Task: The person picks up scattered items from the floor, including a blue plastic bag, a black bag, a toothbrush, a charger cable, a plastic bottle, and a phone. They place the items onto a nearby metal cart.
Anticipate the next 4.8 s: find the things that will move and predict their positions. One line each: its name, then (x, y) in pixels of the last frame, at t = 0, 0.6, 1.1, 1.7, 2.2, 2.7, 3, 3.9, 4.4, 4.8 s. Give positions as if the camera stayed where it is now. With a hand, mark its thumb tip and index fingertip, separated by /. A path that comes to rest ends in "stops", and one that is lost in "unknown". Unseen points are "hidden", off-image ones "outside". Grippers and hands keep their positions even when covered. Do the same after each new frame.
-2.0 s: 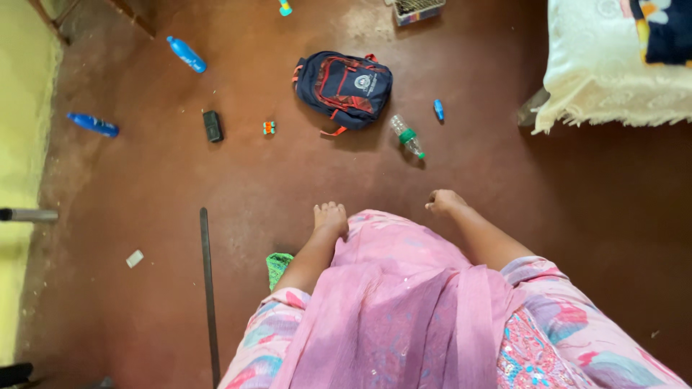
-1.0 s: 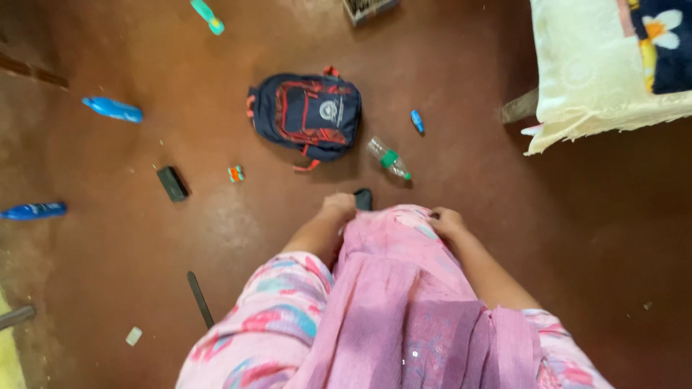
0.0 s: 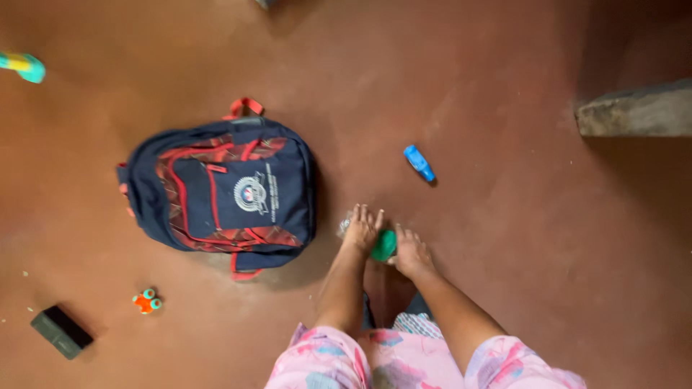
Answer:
clear plastic bottle with green label: (381, 244) (398, 348) outside outside outside outside outside outside outside outside
left hand: (371, 238)/(379, 212) (367, 355)/(379, 323) outside outside outside outside outside outside outside outside
right hand: (395, 258)/(400, 227) (446, 377)/(440, 323) outside outside outside outside outside outside outside outside

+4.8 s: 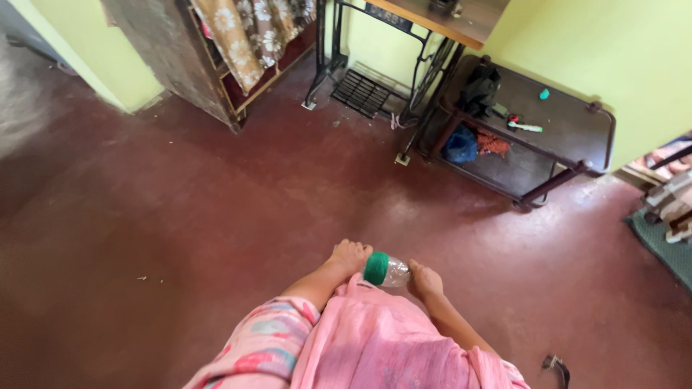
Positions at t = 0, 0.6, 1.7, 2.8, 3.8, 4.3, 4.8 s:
clear plastic bottle with green label: (377, 269) (428, 234) (461, 147) (518, 94) (518, 94) hidden hidden
left hand: (361, 261)/(365, 248) (407, 219)/(426, 201) (459, 116)/(467, 106) (546, 80)/(534, 79) (452, 51)/(427, 57) outside/(359, 24) (287, 16)/(289, 37)
right hand: (413, 275)/(411, 269) (448, 241)/(457, 226) (467, 136)/(484, 115) (508, 108)/(523, 99) (389, 62)/(390, 61) (252, 25)/(251, 27) (218, 141)/(213, 147)

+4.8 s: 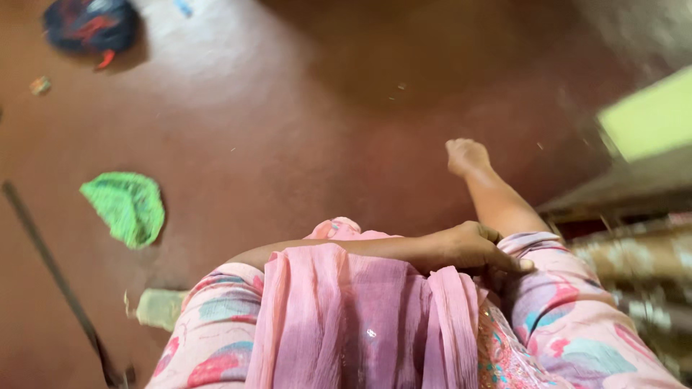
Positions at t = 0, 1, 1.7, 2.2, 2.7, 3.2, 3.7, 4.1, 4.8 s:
left hand: (528, 271)/(506, 267) (207, 80)/(190, 83) (151, 103)/(131, 96) (126, 78)/(111, 74) (42, 38)/(13, 25) outside outside outside outside
right hand: (457, 157)/(454, 150) (226, 121)/(226, 120) (185, 69)/(180, 66) (171, 48)/(164, 42) (94, 23)/(88, 16) (47, 44)/(37, 40) outside outside outside

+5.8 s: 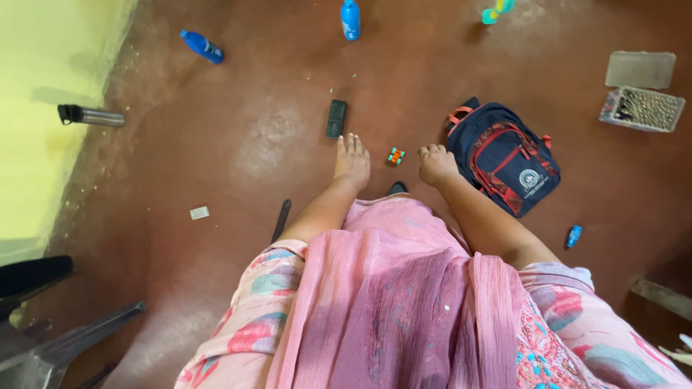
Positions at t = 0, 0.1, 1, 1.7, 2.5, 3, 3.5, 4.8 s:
black rectangular case: (336, 119) (336, 119) (336, 119) (337, 121) (367, 131) (392, 113) (446, 113) (488, 346)
left hand: (363, 162)/(361, 145) (359, 161)/(356, 147) (308, 152)/(310, 129) (337, 133)/(322, 124) (357, 138)/(356, 126) (390, 106)/(400, 104) (437, 72)/(465, 107) (529, 341)/(516, 326)
right hand: (424, 169)/(421, 154) (420, 164)/(418, 149) (319, 152)/(326, 140) (338, 144)/(347, 133) (355, 143)/(370, 140) (386, 133)/(412, 116) (411, 124)/(465, 117) (456, 358)/(513, 377)

